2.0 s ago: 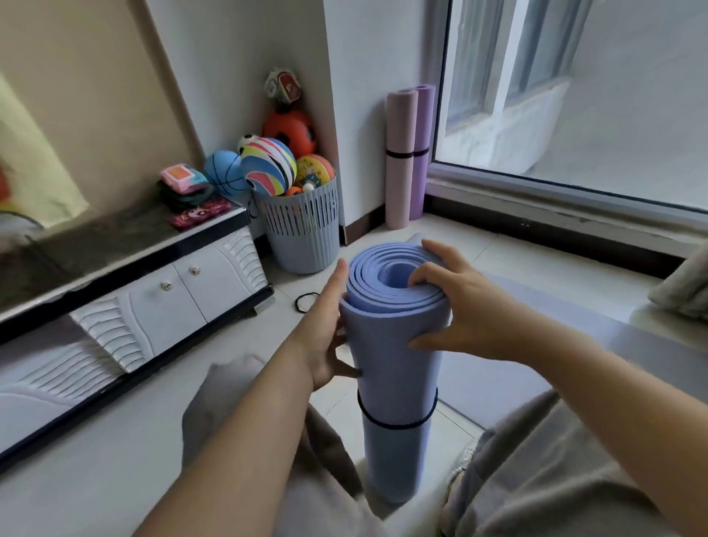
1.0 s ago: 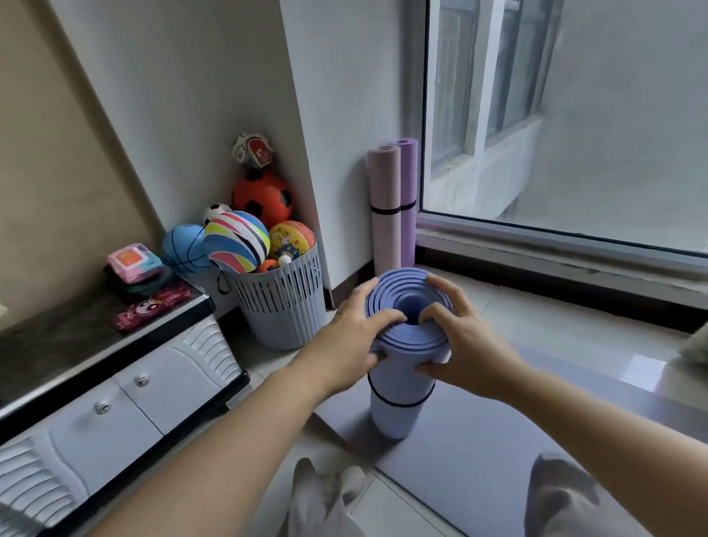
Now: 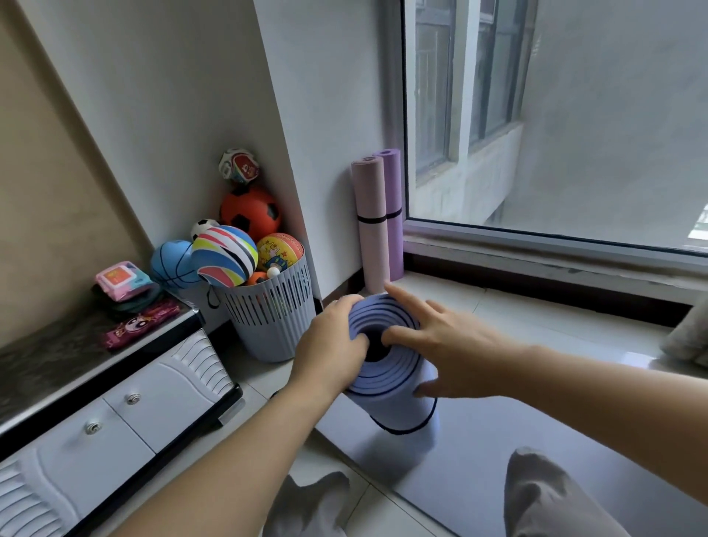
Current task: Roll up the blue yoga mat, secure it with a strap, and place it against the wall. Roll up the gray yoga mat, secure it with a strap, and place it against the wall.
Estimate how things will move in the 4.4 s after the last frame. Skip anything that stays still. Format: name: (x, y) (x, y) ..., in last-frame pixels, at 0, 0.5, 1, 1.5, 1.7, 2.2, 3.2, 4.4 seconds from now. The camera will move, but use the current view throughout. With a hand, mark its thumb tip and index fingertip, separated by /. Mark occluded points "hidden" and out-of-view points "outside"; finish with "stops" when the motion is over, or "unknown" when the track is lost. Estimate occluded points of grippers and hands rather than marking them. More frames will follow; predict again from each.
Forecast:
rolled blue yoga mat with black strap: (393, 376) (368, 234) (344, 217) (337, 193) (339, 174) (343, 147) (346, 242) (346, 242)
gray yoga mat: (542, 432) (542, 432) (542, 432) (542, 432) (542, 432) (542, 432) (542, 432) (423, 414)
left hand: (361, 330)/(367, 295) (359, 246)/(362, 218) (350, 232)/(345, 216) (350, 206)/(348, 194) (345, 187)/(345, 178) (336, 174)/(336, 165) (324, 248)/(326, 243) (344, 387)/(333, 380)
right hand: (410, 392)/(376, 339) (399, 287)/(381, 262) (372, 249)/(358, 235) (362, 231)/(360, 210) (357, 210)/(355, 191) (348, 179)/(342, 164) (342, 240)/(339, 243) (371, 372)/(357, 351)

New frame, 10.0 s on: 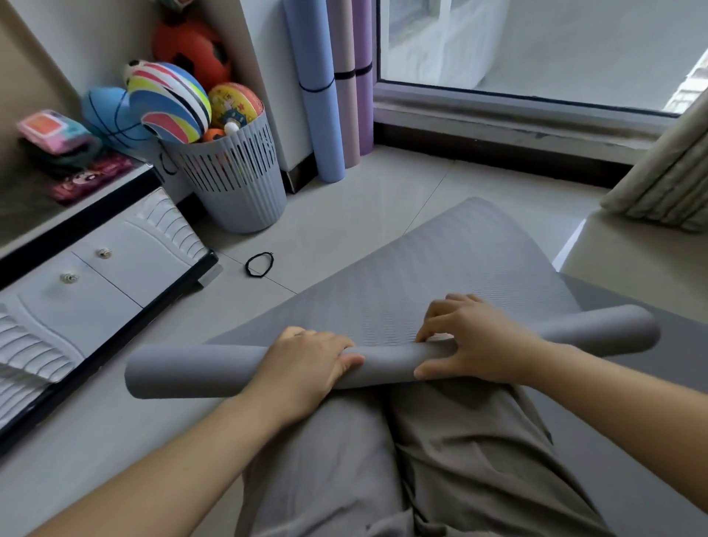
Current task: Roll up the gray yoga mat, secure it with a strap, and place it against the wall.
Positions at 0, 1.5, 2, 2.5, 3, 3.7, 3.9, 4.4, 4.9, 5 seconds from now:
gray yoga mat: (393, 349) (415, 408) (409, 394) (400, 378) (394, 354) (391, 304) (399, 332) (393, 395) (392, 378) (392, 379)
left hand: (361, 357)/(361, 343) (384, 439)/(377, 398) (390, 447)/(380, 377) (381, 383)/(377, 343) (375, 345)/(362, 330) (344, 336)/(349, 278) (349, 367)/(352, 306) (375, 426)/(380, 371) (356, 406)/(384, 337) (355, 407)/(381, 340)
right hand: (408, 367)/(413, 340) (443, 463)/(461, 413) (417, 426)/(416, 387) (412, 414)/(412, 371) (404, 361)/(408, 326) (417, 319)/(408, 293) (436, 352)/(422, 322) (418, 472)/(394, 366) (403, 416)/(382, 343) (411, 450)/(388, 349)

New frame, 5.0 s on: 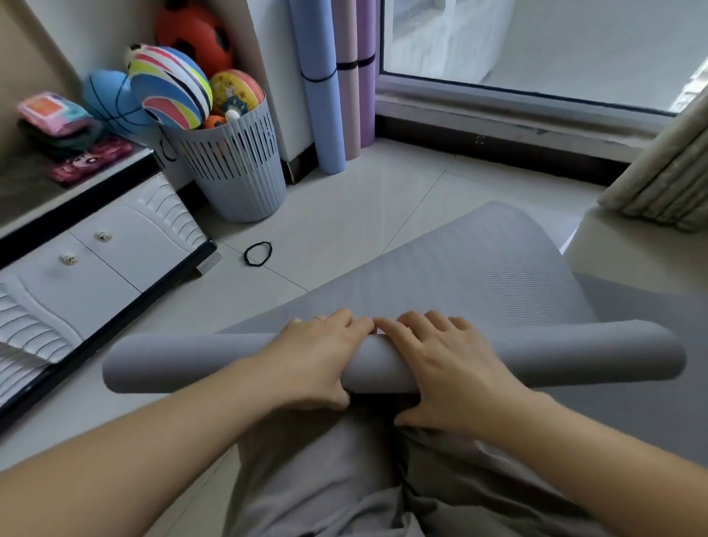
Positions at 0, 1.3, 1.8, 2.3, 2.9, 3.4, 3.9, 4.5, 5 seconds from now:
gray yoga mat: (385, 359) (329, 302) (366, 331) (381, 359) (387, 315) (391, 351) (387, 316) (404, 373) (398, 344)
left hand: (348, 385)/(375, 322) (261, 361)/(285, 282) (288, 385)/(325, 303) (340, 374)/(362, 313) (330, 361)/(353, 279) (354, 377)/(379, 307) (354, 333)/(373, 263) (360, 388)/(400, 318) (366, 363)/(394, 294)
right hand: (401, 426)/(381, 330) (381, 319)/(349, 266) (423, 353)/(395, 304) (425, 404)/(401, 340) (416, 352)/(400, 303) (410, 383)/(392, 323) (404, 333)/(390, 286) (417, 418)/(390, 319) (409, 385)/(406, 309)

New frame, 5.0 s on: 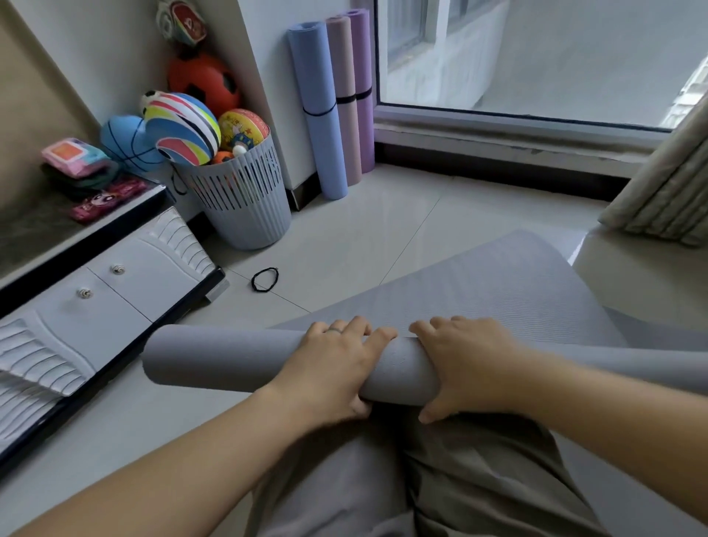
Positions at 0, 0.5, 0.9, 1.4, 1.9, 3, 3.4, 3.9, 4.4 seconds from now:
gray yoga mat: (404, 368) (403, 328) (408, 378) (407, 356) (399, 303) (401, 386) (394, 371) (412, 355) (399, 387)
left hand: (373, 388)/(397, 318) (354, 374)/(378, 297) (374, 403)/(394, 330) (376, 373)/(400, 304) (351, 344)/(377, 278) (384, 424)/(392, 344) (379, 400)/(392, 319) (383, 381)/(407, 284) (380, 424)/(400, 341)
right hand: (416, 409)/(410, 332) (419, 367)/(410, 319) (423, 419)/(408, 356) (417, 398)/(406, 326) (402, 332)/(398, 279) (421, 432)/(403, 356) (414, 404)/(389, 331) (437, 397)/(410, 318) (420, 431)/(394, 336)

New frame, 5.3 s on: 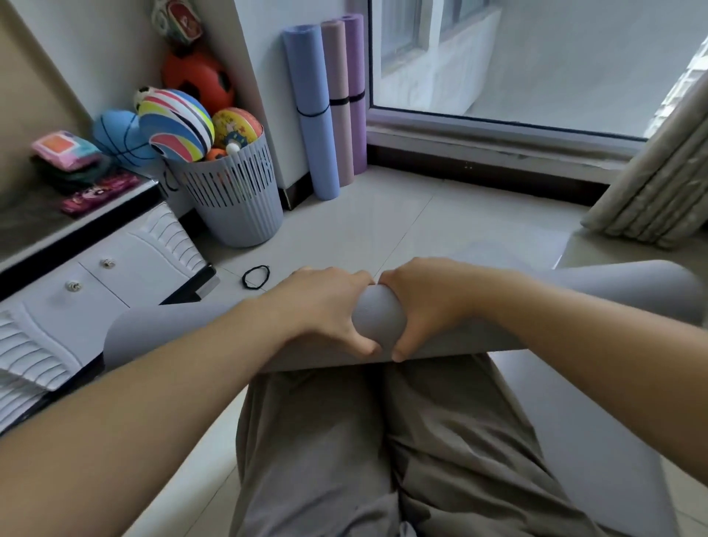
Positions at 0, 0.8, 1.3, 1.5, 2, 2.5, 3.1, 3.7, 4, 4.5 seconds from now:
gray yoga mat: (382, 318) (394, 365) (384, 324) (376, 268) (381, 359) (381, 342) (382, 362) (385, 330) (380, 269) (379, 365)
left hand: (381, 340)/(379, 283) (385, 407)/(395, 317) (342, 361)/(374, 281) (335, 303)/(361, 218) (353, 394)/(378, 313) (363, 370)/(377, 283) (372, 390)/(385, 322) (366, 363)/(374, 276) (358, 288)/(372, 211) (367, 403)/(366, 311)
right hand: (389, 355)/(385, 301) (402, 407)/(382, 328) (386, 352)/(377, 285) (379, 303)/(367, 230) (395, 403)/(364, 318) (394, 383)/(372, 307) (396, 415)/(374, 316) (397, 367)/(383, 296) (391, 305)/(383, 233) (392, 409)/(365, 326)

